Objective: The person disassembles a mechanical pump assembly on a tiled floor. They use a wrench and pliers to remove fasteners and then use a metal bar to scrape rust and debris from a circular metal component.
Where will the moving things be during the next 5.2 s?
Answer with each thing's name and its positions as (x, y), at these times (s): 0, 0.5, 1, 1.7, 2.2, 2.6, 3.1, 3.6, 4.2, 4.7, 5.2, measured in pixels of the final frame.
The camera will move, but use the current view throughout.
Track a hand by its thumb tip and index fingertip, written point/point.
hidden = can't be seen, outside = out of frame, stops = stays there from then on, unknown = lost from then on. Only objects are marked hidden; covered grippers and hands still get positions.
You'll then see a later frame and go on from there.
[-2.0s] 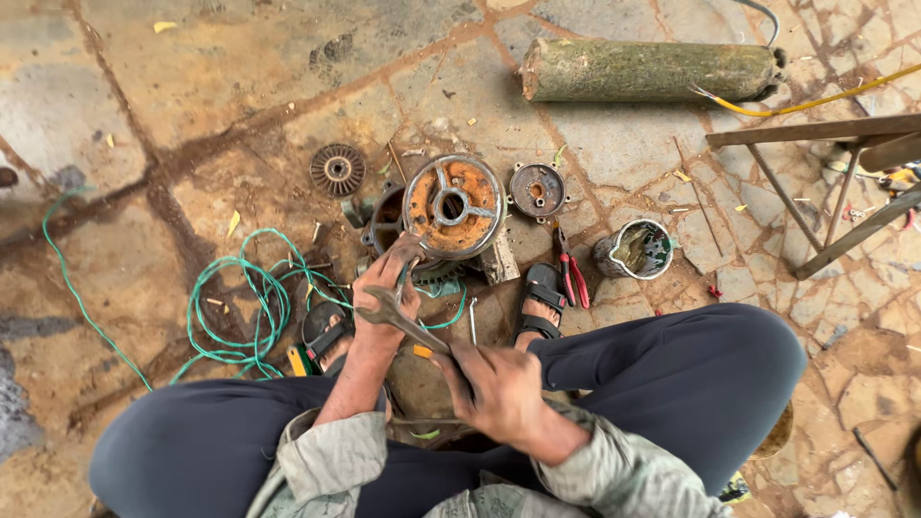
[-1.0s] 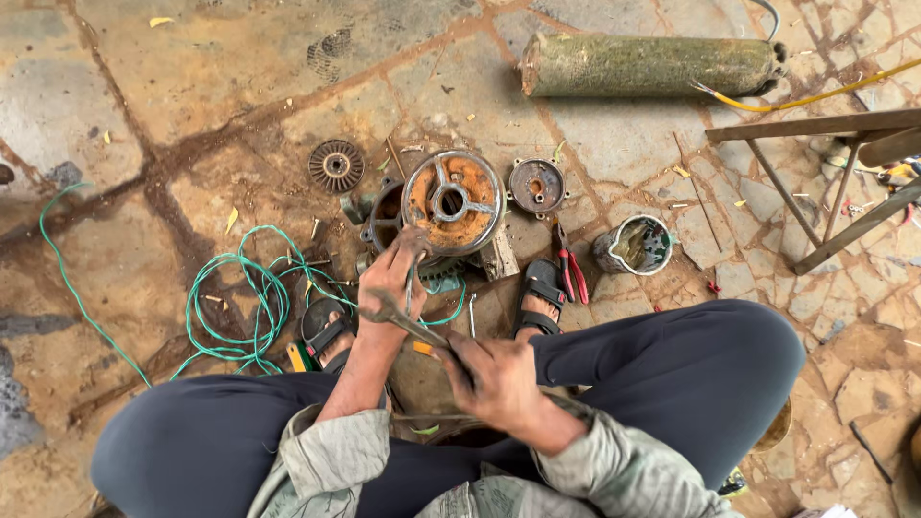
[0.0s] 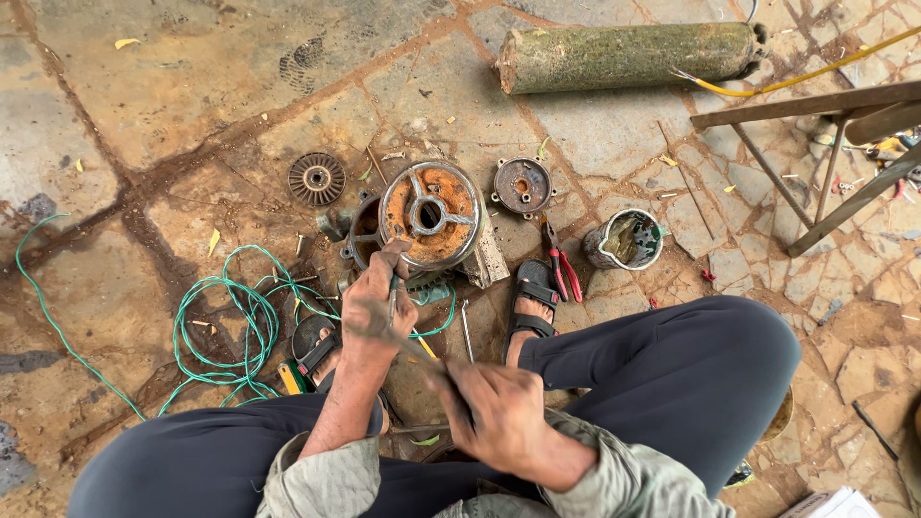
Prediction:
large open-ended steel wrench: (416, 354) (416, 352) (405, 366) (412, 427) (404, 390) (403, 379) (411, 351) (400, 403) (407, 348) (425, 361) (405, 376)
thin teal metal chisel: (393, 295) (397, 300) (358, 299) (382, 300) (385, 293) (372, 296) (386, 301) (373, 293) (381, 282) (373, 288) (380, 284)
left hand: (405, 287)/(403, 253) (403, 295)/(405, 253) (379, 274)/(375, 273) (395, 275)/(395, 262) (401, 271)/(391, 256) (388, 273)/(387, 264) (392, 274)/(398, 259) (390, 268)/(387, 266) (387, 269)/(387, 260) (392, 263)/(390, 261) (393, 263)/(392, 261)
right hand: (433, 383)/(447, 361) (432, 377)/(441, 348) (428, 391)/(433, 362) (435, 433)/(437, 398) (430, 404)/(430, 373) (427, 400)/(435, 374) (429, 374)/(437, 348) (424, 415)/(429, 381) (427, 375)/(433, 346) (436, 381)/(432, 349) (433, 395)/(434, 365)

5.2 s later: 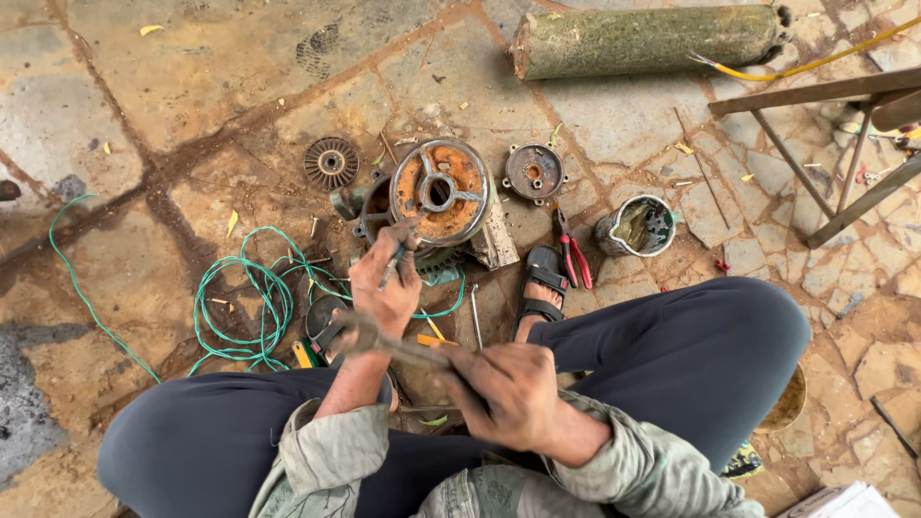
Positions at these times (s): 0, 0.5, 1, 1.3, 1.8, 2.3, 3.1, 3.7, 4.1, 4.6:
large open-ended steel wrench: (414, 354) (414, 359) (447, 343) (451, 362) (460, 395) (468, 396) (459, 346) (475, 356) (448, 420) (440, 423)
thin teal metal chisel: (391, 265) (414, 277) (428, 281) (427, 285) (436, 284) (436, 286) (444, 288) (435, 291) (436, 277) (441, 276)
left hand: (405, 245)/(404, 241) (435, 246)/(429, 249) (445, 247)/(444, 242) (441, 256)/(445, 249) (442, 269)/(453, 229) (444, 268)/(451, 244) (450, 271)/(461, 243) (449, 268)/(452, 259) (446, 265)/(459, 227) (449, 260)/(467, 217)
right hand: (442, 374)/(444, 343) (443, 381)/(445, 350) (469, 366)/(474, 339) (472, 383)/(477, 363) (473, 399)/(479, 383) (480, 396)/(484, 385) (468, 365)/(481, 366) (476, 368)/(485, 370) (469, 413)/(462, 399) (478, 407)/(465, 395)

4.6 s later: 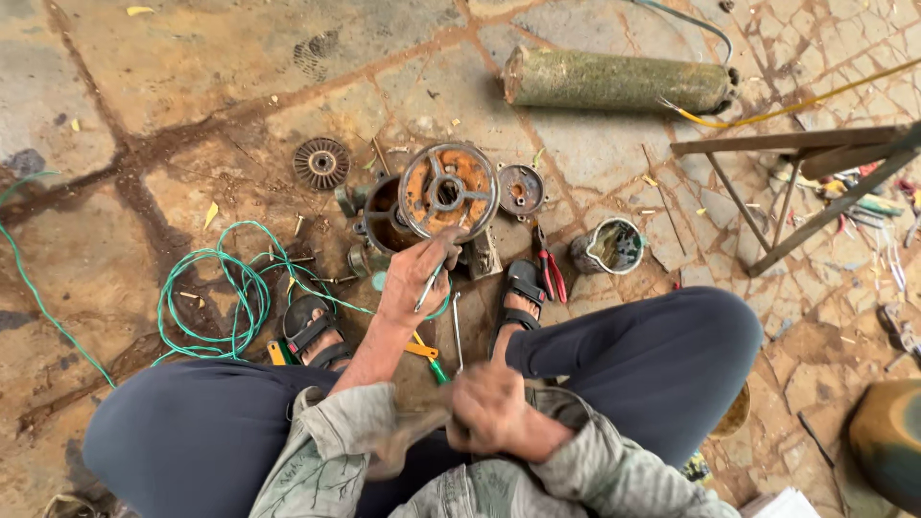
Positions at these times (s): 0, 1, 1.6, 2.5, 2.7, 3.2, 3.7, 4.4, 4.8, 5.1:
large open-ended steel wrench: (424, 427) (467, 357) (540, 309) (535, 294) (530, 294) (489, 307) (468, 327) (485, 394) (463, 352) (445, 331)
thin teal metal chisel: (430, 283) (440, 291) (390, 247) (351, 231) (359, 238) (376, 257) (428, 286) (429, 287) (422, 285) (417, 276)
left hand: (438, 269)/(461, 228) (450, 270)/(462, 226) (432, 232)/(412, 228) (385, 214)/(364, 221) (386, 224)/(369, 228) (389, 232)/(388, 235) (421, 270)/(422, 241) (413, 265)/(416, 237) (417, 272)/(412, 235) (414, 258)/(416, 251)
right hand: (461, 412)/(451, 399) (475, 364)/(486, 371) (533, 333)/(509, 350) (540, 300)/(515, 318) (546, 308)/(505, 311) (489, 332)/(481, 324) (470, 343)/(475, 313) (487, 376)/(479, 354) (467, 357)/(470, 337) (453, 348)/(460, 330)

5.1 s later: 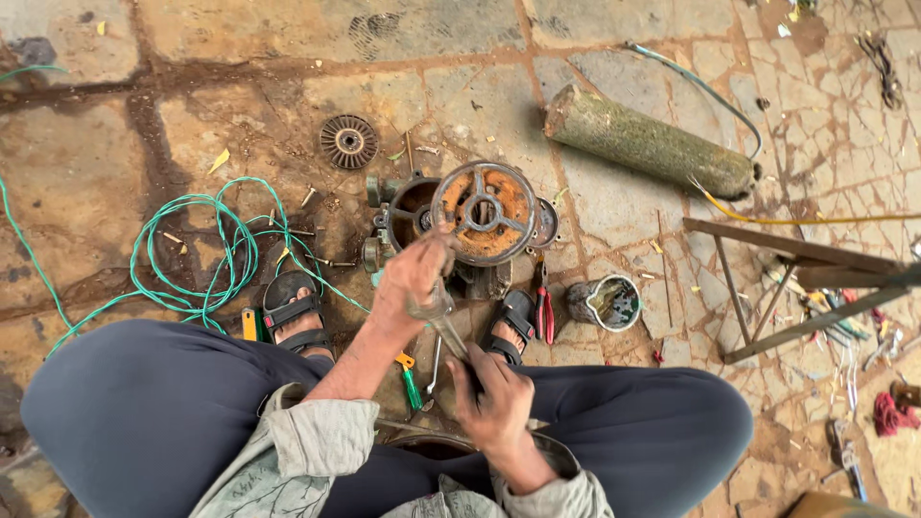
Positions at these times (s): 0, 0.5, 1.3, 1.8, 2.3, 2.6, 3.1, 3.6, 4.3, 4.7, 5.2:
large open-ended steel wrench: (453, 342) (470, 404) (461, 309) (451, 342) (433, 321) (416, 361) (415, 359) (405, 353) (424, 318) (426, 340) (420, 361)
thin teal metal chisel: (439, 281) (429, 273) (420, 267) (422, 260) (417, 262) (412, 263) (416, 264) (411, 258) (415, 257) (411, 257) (409, 247)
left hand: (440, 262)/(446, 256) (432, 265)/(450, 237) (438, 246)/(450, 236) (432, 240)/(445, 235) (429, 241)/(438, 232) (430, 240)/(440, 235) (434, 240)/(445, 232) (427, 240)/(439, 234) (421, 245)/(447, 235) (422, 240)/(433, 237) (427, 225)/(426, 233)
right hand: (457, 362)/(469, 346) (459, 391)/(461, 379) (462, 366)/(471, 327) (451, 377)/(449, 349) (446, 363)/(460, 316) (437, 401)/(442, 350) (432, 382)/(436, 348) (432, 389)/(431, 349) (432, 356)/(451, 312) (428, 375)/(436, 341) (440, 389)/(447, 364)

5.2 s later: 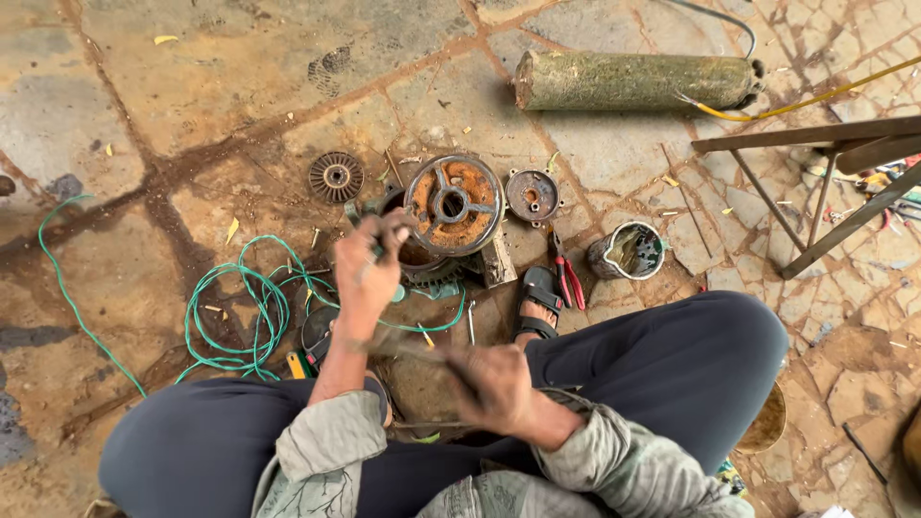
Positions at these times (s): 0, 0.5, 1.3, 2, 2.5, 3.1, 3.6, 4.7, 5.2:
large open-ended steel wrench: (417, 351) (458, 366) (462, 336) stops
thin teal metal chisel: (378, 248) (389, 249) (359, 334) stops
round rusty three-spoked pump plate: (453, 206) (453, 206) (454, 196) (435, 248) (480, 379) (464, 274) (449, 235) (444, 226) (443, 224)
orange-handled scraper blade: (428, 355) (428, 355) (428, 355) (428, 355) (428, 355) (428, 355) (428, 355) (482, 368) (452, 264)
left hand: (397, 223)/(397, 231) (409, 310)/(396, 286) (405, 189)/(416, 198) (378, 269)/(384, 242) (469, 385)/(442, 378) (417, 278)/(426, 282) (397, 235)/(406, 234) (385, 209)/(430, 203) (390, 204)/(430, 190)
right hand: (444, 373)/(440, 347) (466, 368)/(475, 364) (483, 180)/(501, 191) (507, 253)/(495, 244) (518, 377)/(519, 353) (510, 248)/(517, 248) (553, 289)/(572, 281) (506, 389)/(482, 365) (462, 281)/(454, 260)

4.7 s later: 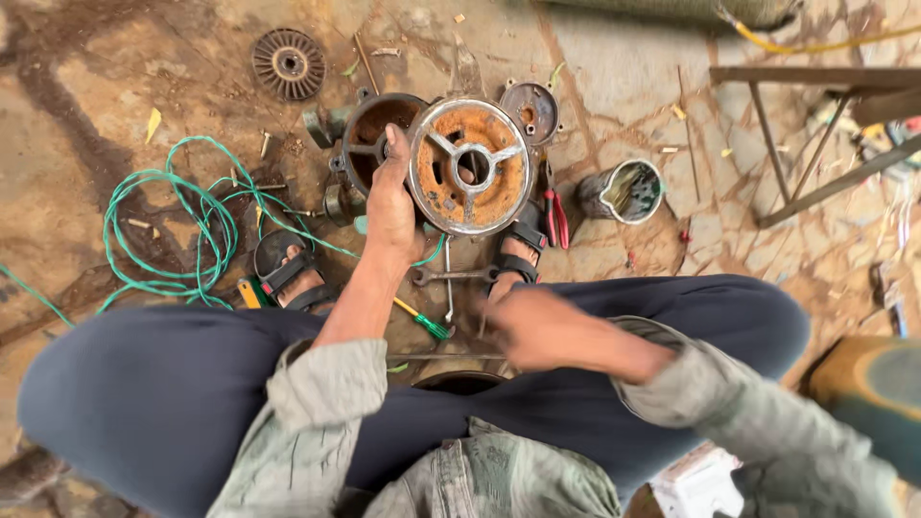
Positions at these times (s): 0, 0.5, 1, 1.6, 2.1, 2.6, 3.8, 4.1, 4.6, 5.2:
orange-handled scraper blade: (484, 319) (473, 219) (471, 210) (462, 215) (463, 210) (466, 199) (488, 180) (485, 170) (479, 159) (478, 160)
left hand: (388, 132)/(441, 126) (396, 125)/(447, 111) (409, 126)/(428, 93) (395, 130)/(432, 107) (401, 144)/(442, 132) (410, 143)/(450, 137) (413, 145)/(440, 143) (409, 141)/(422, 163) (422, 140)/(420, 144) (421, 141)/(415, 144)
right hand: (506, 340)/(480, 313) (481, 233)/(475, 208) (485, 237)/(471, 209) (473, 234)/(462, 207) (465, 230)/(456, 204) (461, 224)/(457, 195) (490, 195)/(490, 172) (496, 185)/(495, 160) (503, 175)/(498, 161) (495, 170)/(491, 154)

